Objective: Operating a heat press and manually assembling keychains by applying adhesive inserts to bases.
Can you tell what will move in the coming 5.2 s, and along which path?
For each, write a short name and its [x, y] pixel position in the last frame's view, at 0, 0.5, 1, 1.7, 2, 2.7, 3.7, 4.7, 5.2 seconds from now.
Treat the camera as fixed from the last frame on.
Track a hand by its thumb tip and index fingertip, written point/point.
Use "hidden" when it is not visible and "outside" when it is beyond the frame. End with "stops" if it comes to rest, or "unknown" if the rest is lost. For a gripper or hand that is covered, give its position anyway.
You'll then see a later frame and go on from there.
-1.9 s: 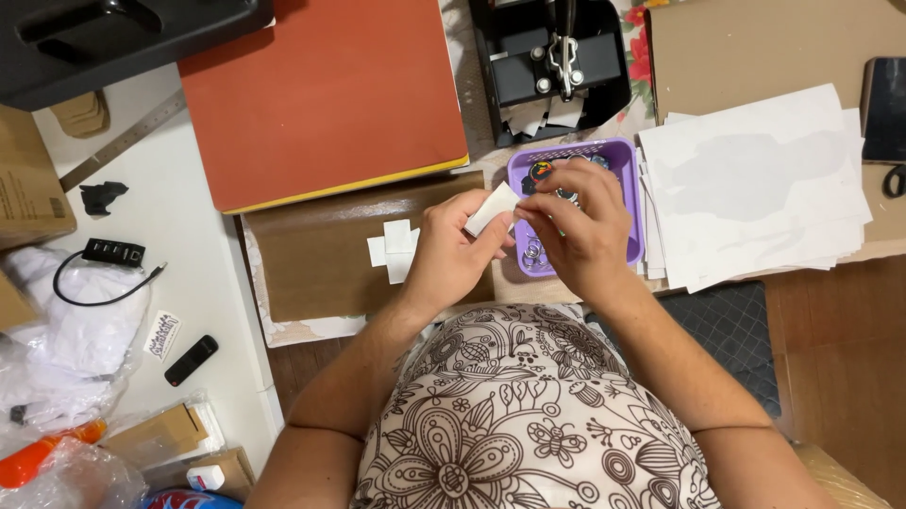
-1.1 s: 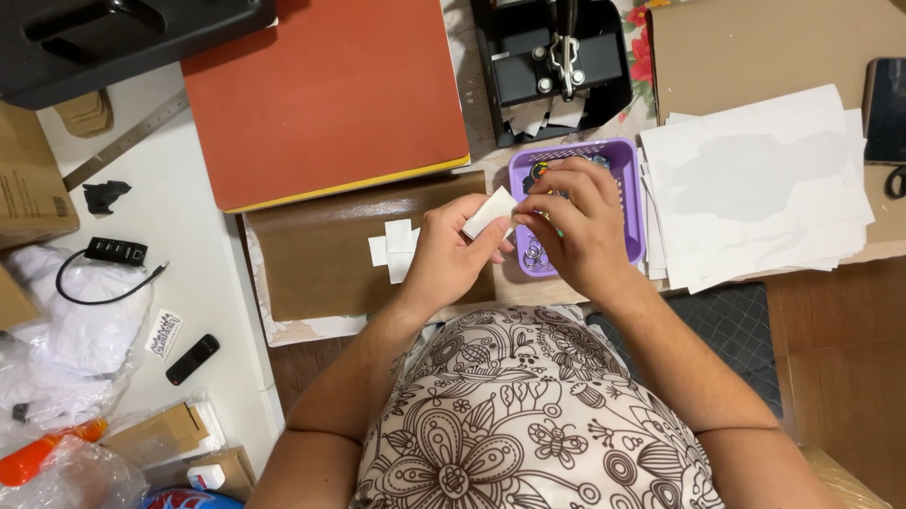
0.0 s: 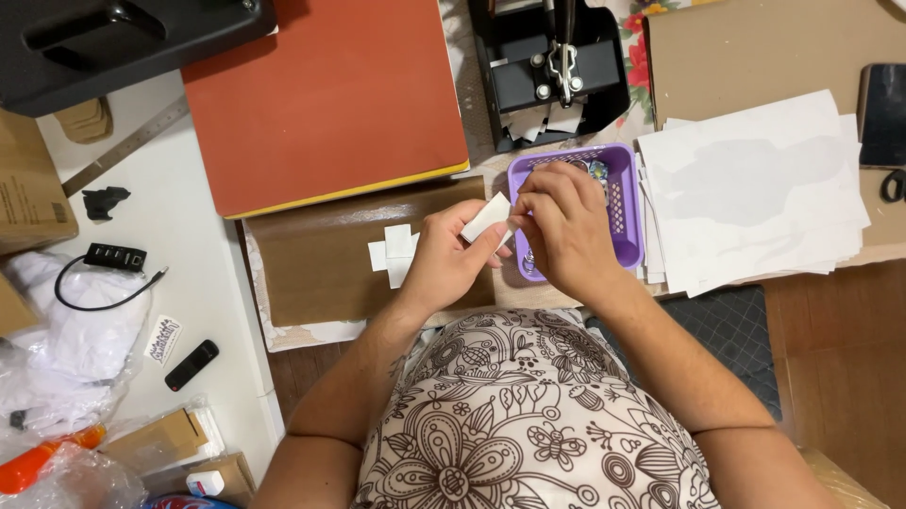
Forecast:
small white paper sleeve: [487, 218] [488, 218] [490, 218] [488, 222] [488, 221] [491, 222] [486, 222] [481, 213] [508, 195]
left hand: [506, 225]/[514, 215] [500, 235]/[496, 220] [499, 213]/[502, 207] [499, 222]/[503, 210] [501, 223]/[507, 211] [500, 223]/[506, 209] [497, 222]/[500, 207] [485, 207]/[487, 191] [526, 217]/[513, 168]
right hand: [511, 212]/[520, 209] [517, 226]/[528, 185] [519, 224]/[520, 221] [517, 225]/[514, 233] [518, 224]/[513, 232] [519, 222]/[515, 232] [512, 226]/[515, 223] [511, 215]/[516, 214] [532, 195]/[523, 197]

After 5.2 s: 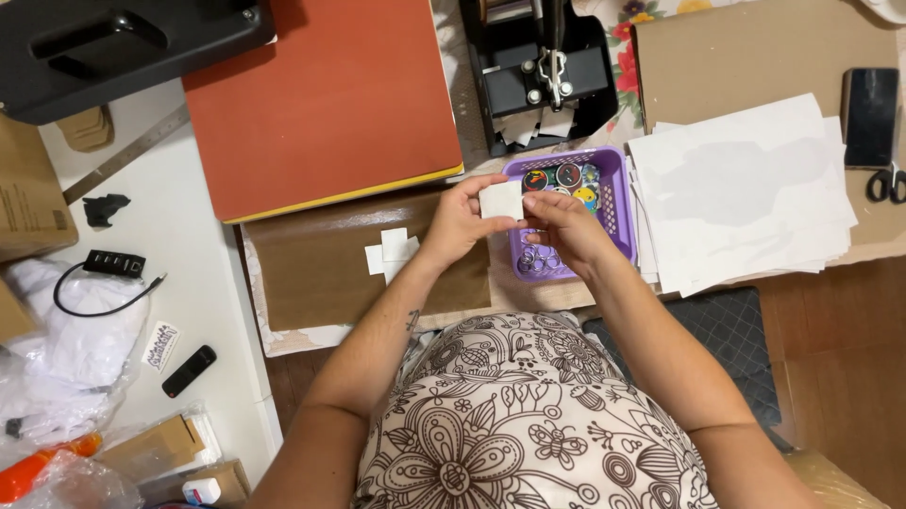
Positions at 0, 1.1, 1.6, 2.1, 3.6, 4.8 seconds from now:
small white paper sleeve: [501, 201] [542, 198] [506, 218] [522, 215] hidden hidden
small white paper sleeve: [395, 243] [395, 243] [395, 243] [395, 243] [398, 244] [495, 204]
left hand: [518, 221]/[505, 175] [527, 219]/[542, 197] [507, 234]/[512, 201] [526, 237]/[523, 182] [408, 260]/[386, 243] [484, 230]/[471, 192]
right hand: [524, 200]/[516, 203] [570, 190]/[545, 192] [600, 196]/[561, 213] [537, 223]/[535, 231] [534, 173]/[530, 172] [505, 216]/[509, 196]

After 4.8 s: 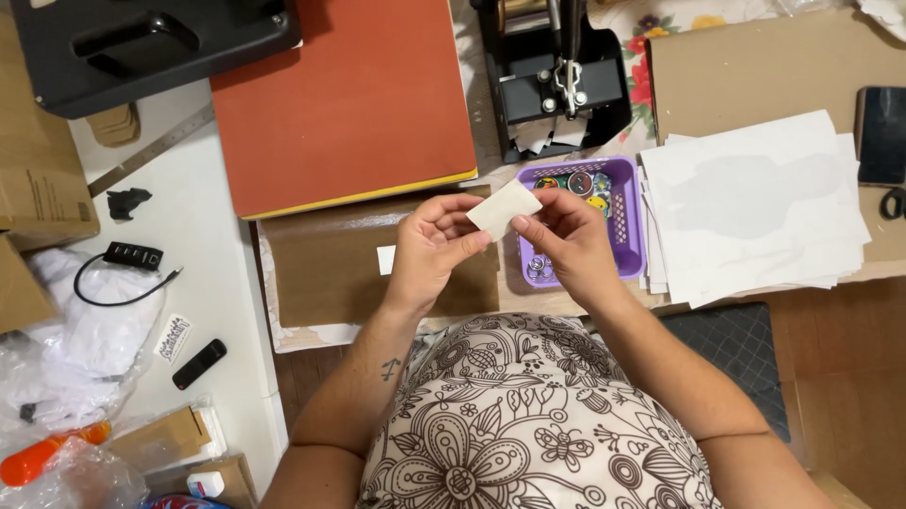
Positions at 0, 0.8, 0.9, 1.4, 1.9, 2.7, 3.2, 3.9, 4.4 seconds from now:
small white paper sleeve: [504, 209] [530, 234] [525, 231] [522, 233] [522, 237] [521, 229] [517, 234] [515, 222] [524, 211]
left hand: [493, 234]/[480, 197] [510, 251]/[506, 218] [509, 251]/[503, 217] [507, 249]/[500, 219] [525, 248]/[522, 224] [522, 236]/[523, 222] [516, 243]/[518, 230] [517, 232]/[518, 217] [524, 216]/[524, 203]
right hand: [513, 221]/[518, 202] [573, 223]/[561, 227] [582, 217]/[579, 208] [572, 236]/[576, 217] [559, 242]/[570, 236] [554, 231]/[548, 243] [547, 237]/[547, 245] [539, 233]/[541, 233] [552, 232]/[560, 226]

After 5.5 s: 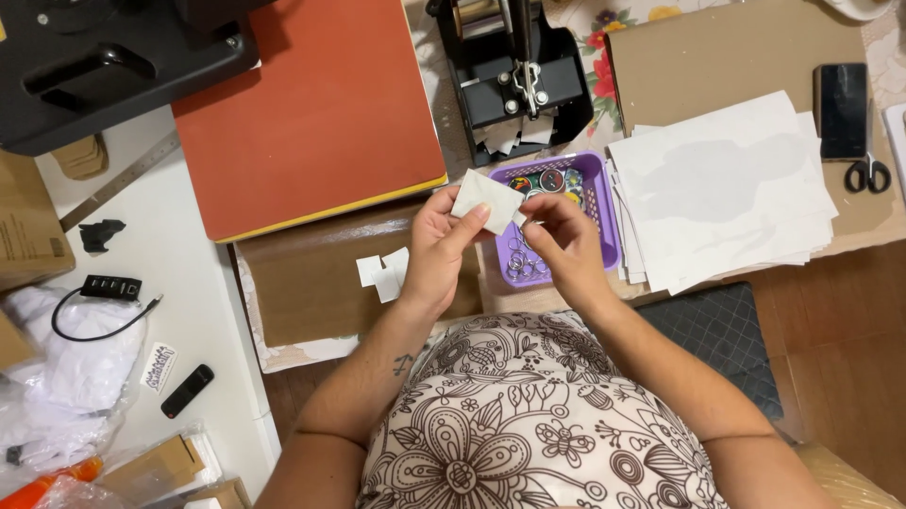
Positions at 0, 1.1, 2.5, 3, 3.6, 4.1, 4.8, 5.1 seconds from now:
small white paper sleeve: [487, 201] [512, 204] [505, 233] [549, 148] hidden hidden hidden hidden
small white paper sleeve: hidden hidden hidden hidden hidden [404, 263] [472, 238] [493, 210]
left hand: [488, 206]/[488, 193] [517, 222]/[521, 183] [500, 251]/[509, 211] [498, 239]/[484, 186] [410, 271]/[401, 245] [417, 297]/[413, 273] [456, 233]/[453, 220] [458, 202]/[471, 197]
right hand: [521, 228]/[530, 207] [559, 188]/[534, 199] [534, 245]/[528, 252] [557, 164]/[547, 173] [563, 111]/[555, 118] [539, 181]/[530, 191] [476, 248]/[478, 236] [498, 220]/[498, 209]

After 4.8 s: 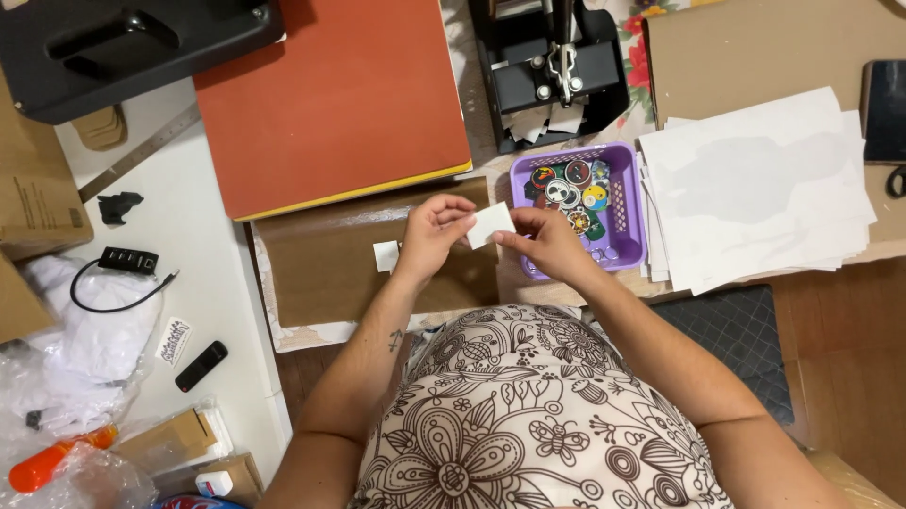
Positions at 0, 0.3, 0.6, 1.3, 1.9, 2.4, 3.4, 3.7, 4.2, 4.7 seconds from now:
small white paper sleeve: [490, 225] [514, 198] [519, 194] [528, 200] [528, 206] [533, 195] [537, 184] [543, 188] [521, 207] [511, 207]
left hand: [474, 218]/[471, 205] [479, 187]/[492, 183] [503, 196]/[501, 179] [529, 198]/[528, 180] [523, 192]/[525, 167] [533, 186]/[536, 173] [532, 190]/[538, 176] [535, 203]/[541, 187] [519, 197]/[521, 185] [512, 196]/[514, 185]
right hand: [494, 235]/[496, 223] [518, 208]/[519, 197] [533, 201]/[545, 169] [545, 185]/[543, 183] [552, 193]/[554, 177] [550, 201]/[555, 195] [542, 200]/[549, 197] [531, 198]/[532, 202] [538, 212]/[537, 216] [561, 197]/[546, 199]

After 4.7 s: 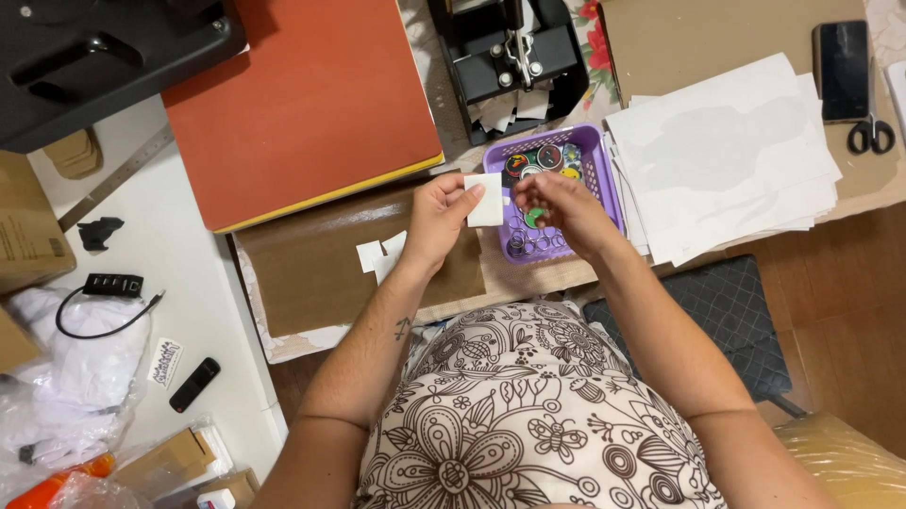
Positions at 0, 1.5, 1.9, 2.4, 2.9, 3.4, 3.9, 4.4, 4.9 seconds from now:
small white paper sleeve: [484, 199] [513, 200] [484, 197] [504, 195] [513, 168] [507, 114] [492, 119] hidden hidden
small white paper sleeve: [395, 246] [395, 246] [395, 246] [395, 246] [395, 246] [395, 246] [395, 246] [402, 248] [441, 233]
left hand: [484, 188]/[485, 178] [502, 223]/[522, 178] [486, 224]/[491, 174] [513, 228]/[510, 166] [513, 213]/[476, 129] [423, 219]/[415, 197] [374, 250]/[373, 239] [406, 264]/[390, 241] [436, 238]/[430, 225]
right hand: [531, 184]/[517, 188] [558, 174]/[526, 185] [553, 187]/[542, 177] [541, 190]/[539, 194] [526, 185]/[525, 191] [519, 122]/[519, 129] [502, 100]/[502, 105] [502, 164]/[494, 166] [501, 182]/[496, 180]

